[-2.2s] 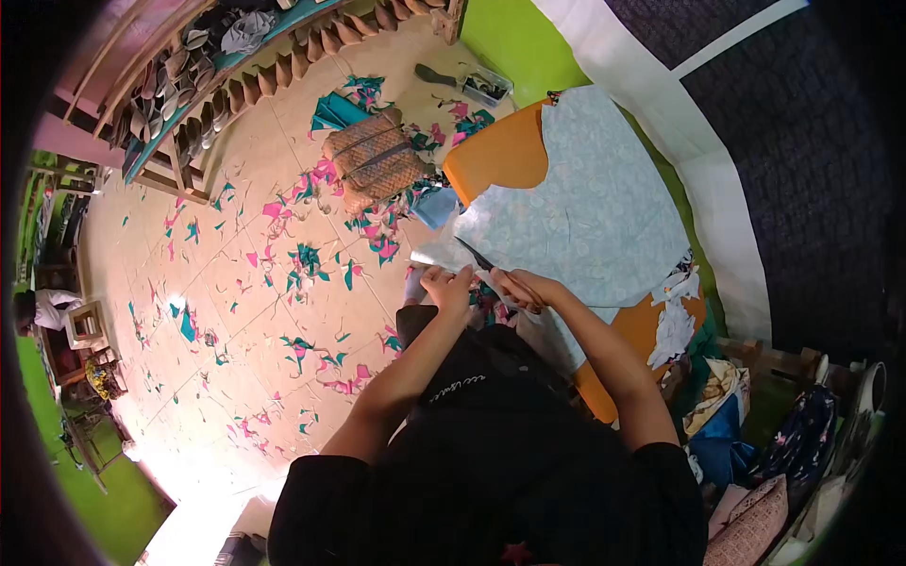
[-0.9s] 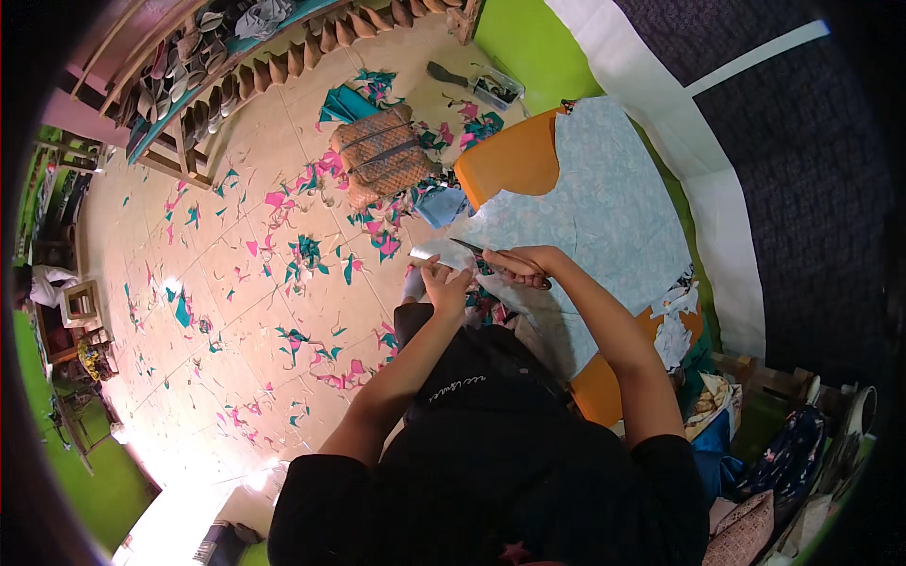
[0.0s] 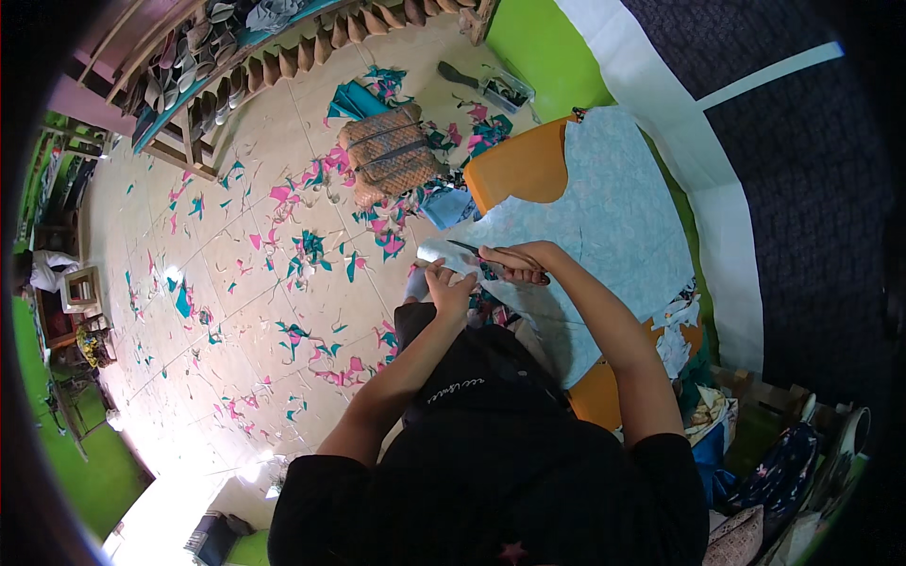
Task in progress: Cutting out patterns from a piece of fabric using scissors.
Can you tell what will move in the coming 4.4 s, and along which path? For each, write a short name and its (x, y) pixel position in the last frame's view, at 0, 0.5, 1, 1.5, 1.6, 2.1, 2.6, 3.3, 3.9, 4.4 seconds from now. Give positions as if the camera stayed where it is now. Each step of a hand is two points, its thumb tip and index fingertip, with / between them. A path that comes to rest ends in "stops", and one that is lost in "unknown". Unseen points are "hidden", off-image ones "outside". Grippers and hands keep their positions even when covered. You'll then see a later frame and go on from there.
large black scissors: (493, 258) (487, 256) (479, 253) (475, 252) (475, 252) (471, 251) (466, 249) (456, 247) (459, 239) (501, 202)
small pale blue floral fabric piece: (446, 256) (443, 259) (441, 260) (440, 258) (439, 258) (440, 257) (442, 260) (449, 270) (458, 272) (457, 228)
left hand: (474, 274)/(446, 260) (472, 276)/(442, 263) (470, 277)/(441, 264) (469, 279)/(441, 264) (468, 278)/(439, 265) (468, 277)/(440, 263) (468, 282)/(441, 267) (471, 291)/(447, 271) (473, 297)/(451, 273) (466, 291)/(456, 236)
right hand: (482, 246)/(514, 276) (472, 246)/(508, 272) (457, 243)/(494, 270) (462, 232)/(499, 271) (462, 234)/(500, 268) (454, 234)/(492, 268) (447, 231)/(482, 267) (430, 227)/(469, 264) (432, 227)/(469, 257) (501, 208)/(500, 235)

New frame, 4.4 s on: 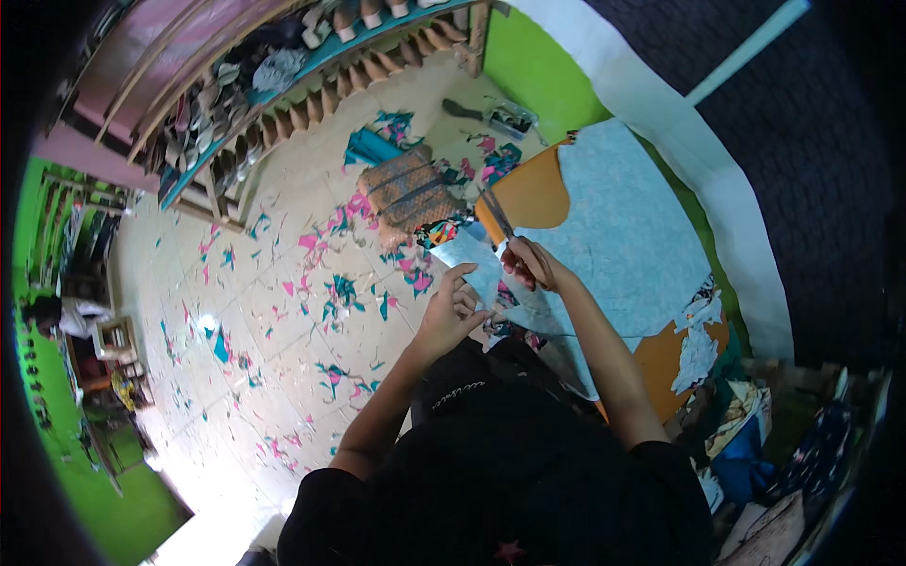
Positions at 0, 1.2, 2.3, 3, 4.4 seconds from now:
large black scissors: (508, 233) (629, 323) (674, 328) (636, 344) (622, 334)
small pale blue floral fabric piece: (470, 263) (578, 228) (636, 259) (583, 256) (644, 252)
left hand: (485, 319)/(470, 270) (561, 255)/(570, 231) (620, 303)/(630, 290) (598, 256)/(586, 247) (636, 241)/(637, 249)
right hand: (508, 240)/(512, 264) (615, 337)/(627, 347) (673, 336)/(658, 336) (629, 351)/(616, 356) (628, 351)/(597, 353)

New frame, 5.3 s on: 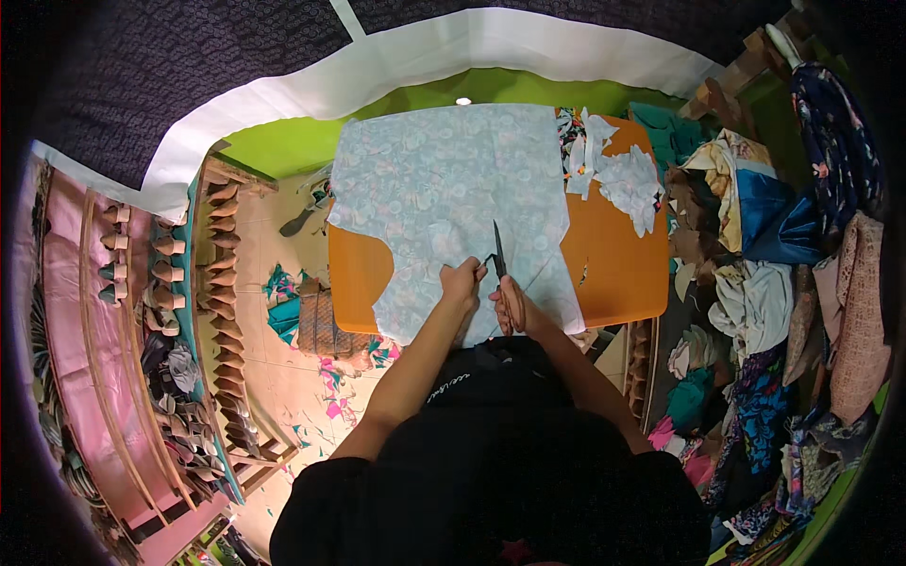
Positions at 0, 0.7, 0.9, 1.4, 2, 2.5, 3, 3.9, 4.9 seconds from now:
small pale blue floral fabric piece: (462, 250) (474, 237) (465, 238) (473, 241) (475, 244) stops
right hand: (506, 275)/(494, 299) (500, 280)/(488, 303) (499, 283)/(487, 308) (502, 277)/(487, 300) (507, 280)/(492, 301) (504, 283)/(497, 301) (507, 287)/(501, 304) (509, 288)/(505, 307) (513, 290)/(520, 312)

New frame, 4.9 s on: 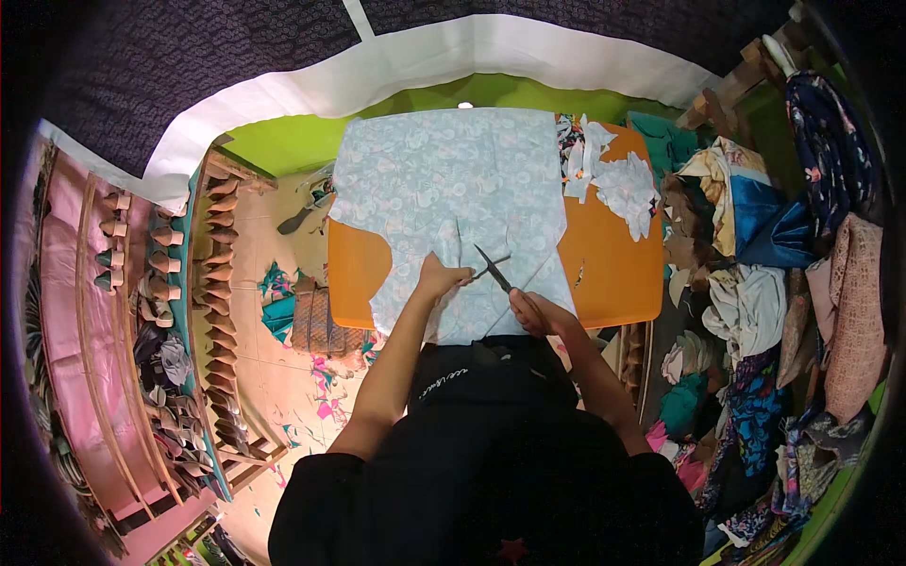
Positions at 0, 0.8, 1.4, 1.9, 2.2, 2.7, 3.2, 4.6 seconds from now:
large black scissors: (501, 280) (494, 282) (489, 284) (490, 287) (486, 291) (489, 287) (488, 289) (483, 293)
small pale blue floral fabric piece: (476, 249) (475, 247) (471, 258) (468, 266) (453, 270) (453, 275) (450, 274) (447, 279)
left hand: (473, 271)/(459, 264) (459, 248)/(448, 253) (462, 263)/(449, 273) (467, 274)/(459, 264) (467, 285)/(462, 273) (455, 272)/(448, 272) (453, 282)/(440, 282) (450, 283)/(440, 281)

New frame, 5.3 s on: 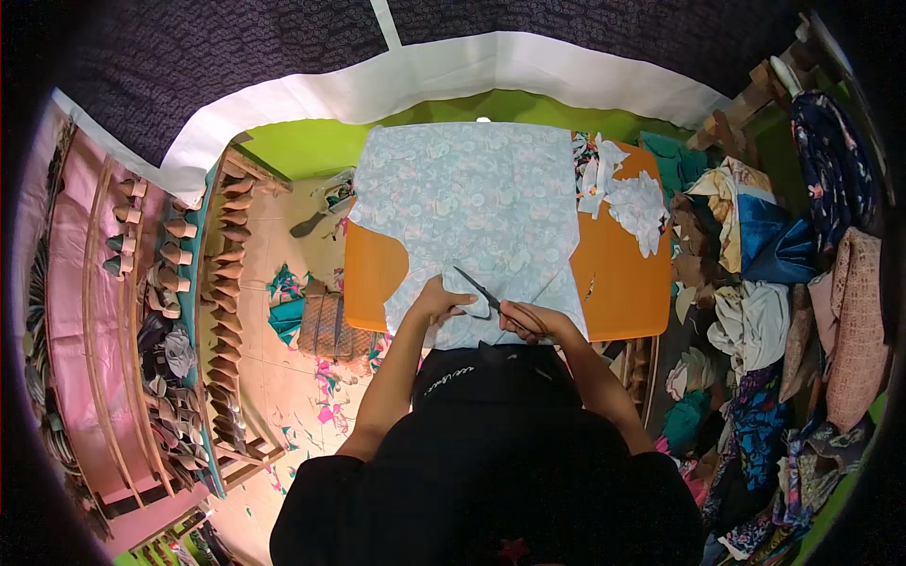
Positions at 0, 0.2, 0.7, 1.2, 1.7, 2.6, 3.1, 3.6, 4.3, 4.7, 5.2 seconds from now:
large black scissors: (493, 301) (492, 302) (489, 304) (496, 298) (492, 305) (474, 299) (467, 306) (466, 308) (493, 312) (515, 258) (556, 219)
small pale blue floral fabric piece: (467, 294) (466, 295) (466, 298) (458, 288) (444, 290) (449, 294) (444, 296) (442, 297) (429, 283) (437, 239) (480, 250)
left hand: (475, 297)/(469, 287) (473, 298)/(466, 285) (477, 302)/(466, 285) (455, 280)/(448, 281) (438, 280)/(443, 278) (453, 301)/(436, 283) (451, 302)/(428, 281) (451, 306)/(428, 284) (418, 282)/(417, 279) (415, 241)/(419, 246) (465, 261)/(473, 240)
right hand: (503, 301)/(508, 326) (498, 302)/(509, 328) (493, 310)/(511, 330) (506, 305)/(511, 329) (502, 320)/(510, 334) (478, 312)/(489, 328) (474, 314)/(484, 332) (474, 315)/(488, 334) (502, 314)/(516, 337) (516, 275)/(517, 283) (520, 264)/(535, 237)

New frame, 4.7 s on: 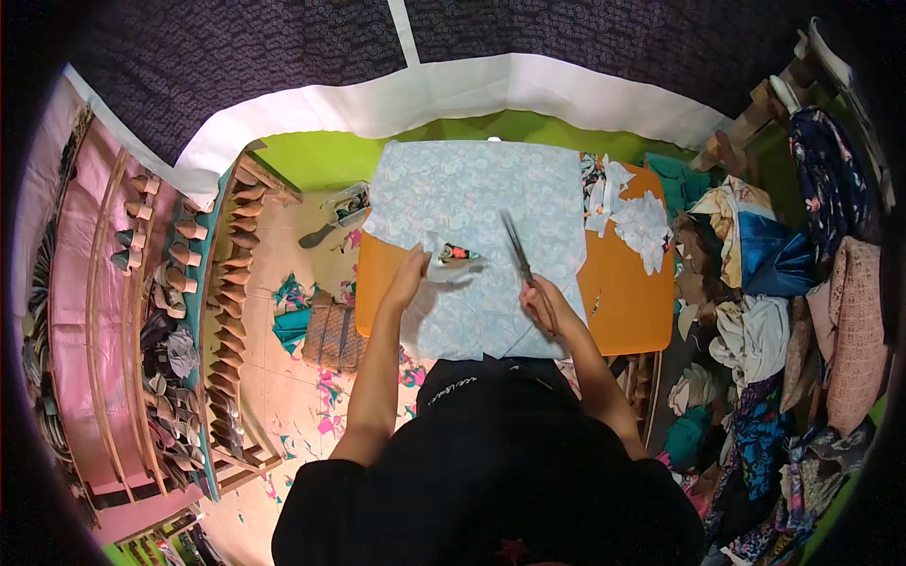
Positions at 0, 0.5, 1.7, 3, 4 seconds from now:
large black scissors: (525, 272) (566, 235) (565, 323) (540, 303) (529, 301)
small pale blue floral fabric piece: (450, 252) (494, 262) (495, 266) (505, 278) (505, 286)
left hand: (429, 254)/(433, 258) (480, 272)/(487, 252) (515, 286)/(501, 282) (521, 292)/(500, 275) (516, 289)/(506, 283)
right hand: (526, 288)/(526, 297) (531, 277)/(546, 251) (578, 322)/(570, 352) (552, 302)/(547, 333) (541, 303)/(532, 332)

